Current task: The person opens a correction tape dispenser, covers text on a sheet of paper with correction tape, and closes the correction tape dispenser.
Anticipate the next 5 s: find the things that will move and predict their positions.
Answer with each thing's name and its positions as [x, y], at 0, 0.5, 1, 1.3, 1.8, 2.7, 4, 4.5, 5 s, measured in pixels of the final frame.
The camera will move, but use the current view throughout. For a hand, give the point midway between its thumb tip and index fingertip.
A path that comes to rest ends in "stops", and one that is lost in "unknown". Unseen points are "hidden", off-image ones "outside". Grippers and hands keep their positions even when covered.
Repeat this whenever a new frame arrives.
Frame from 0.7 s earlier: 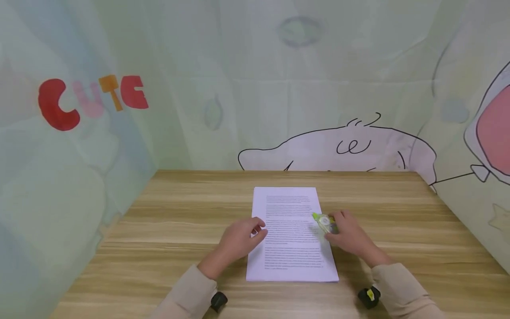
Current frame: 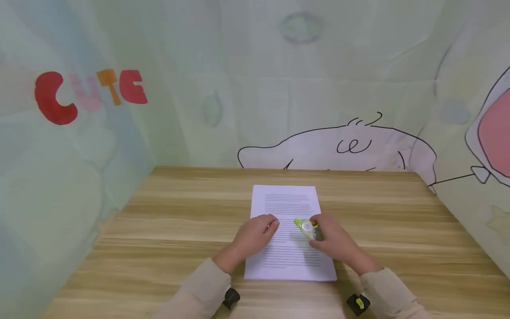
green correction tape dispenser: [308, 229] [297, 230] [299, 230] [302, 228] [300, 229] [325, 216] [297, 197] [283, 204] [278, 207]
left hand: [269, 224] [274, 224] [274, 224] [277, 225] [280, 231] [255, 221] [280, 234] [283, 240] [282, 243]
right hand: [299, 228] [288, 232] [290, 231] [293, 229] [289, 228] [313, 218] [288, 199] [275, 201] [270, 205]

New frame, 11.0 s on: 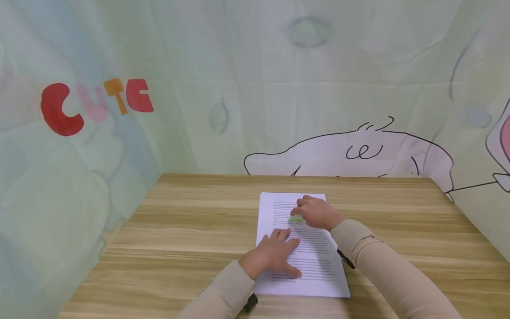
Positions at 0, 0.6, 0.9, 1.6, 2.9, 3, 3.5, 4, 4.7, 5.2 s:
green correction tape dispenser: [296, 219] [298, 219] [298, 220] [300, 219] [306, 219] [306, 219] [307, 219] [312, 215] [315, 218] [310, 223]
right hand: [287, 214] [288, 214] [290, 214] [291, 215] [297, 213] [297, 213] [298, 213] [303, 210] [307, 213] [301, 218]

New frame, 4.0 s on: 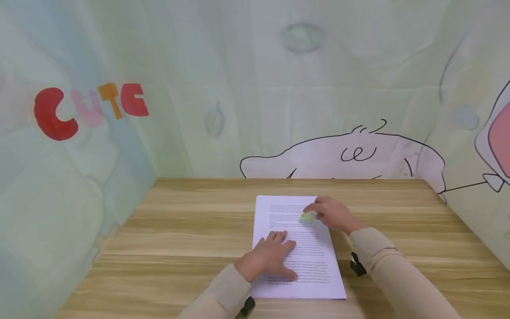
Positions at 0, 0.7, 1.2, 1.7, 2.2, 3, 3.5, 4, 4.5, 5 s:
green correction tape dispenser: [308, 217] [311, 219] [306, 225] [299, 230] [295, 233] stops
right hand: [299, 213] [303, 215] [297, 220] [290, 224] [286, 228] stops

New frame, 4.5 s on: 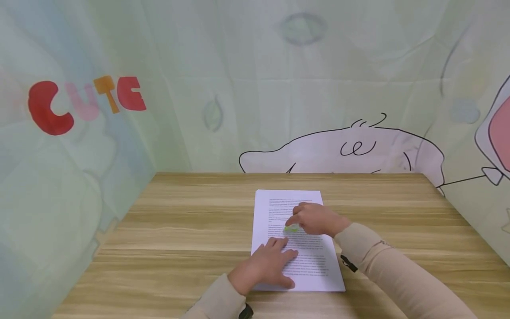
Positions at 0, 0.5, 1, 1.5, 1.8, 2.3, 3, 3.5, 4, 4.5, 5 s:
green correction tape dispenser: [292, 229] [291, 229] [291, 229] [292, 229] [293, 229] [294, 229] [296, 229] [297, 230] [299, 230] stops
right hand: [283, 223] [284, 223] [284, 224] [285, 224] [285, 224] [285, 224] [288, 224] [289, 224] [292, 224] stops

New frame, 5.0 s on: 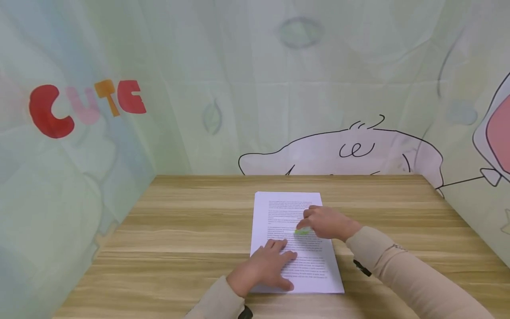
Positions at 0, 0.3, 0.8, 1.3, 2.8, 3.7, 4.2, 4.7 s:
green correction tape dispenser: [302, 231] [304, 231] [306, 231] [307, 232] [309, 230] [301, 245] stops
right hand: [295, 226] [295, 226] [297, 226] [298, 226] [301, 224] [292, 238] stops

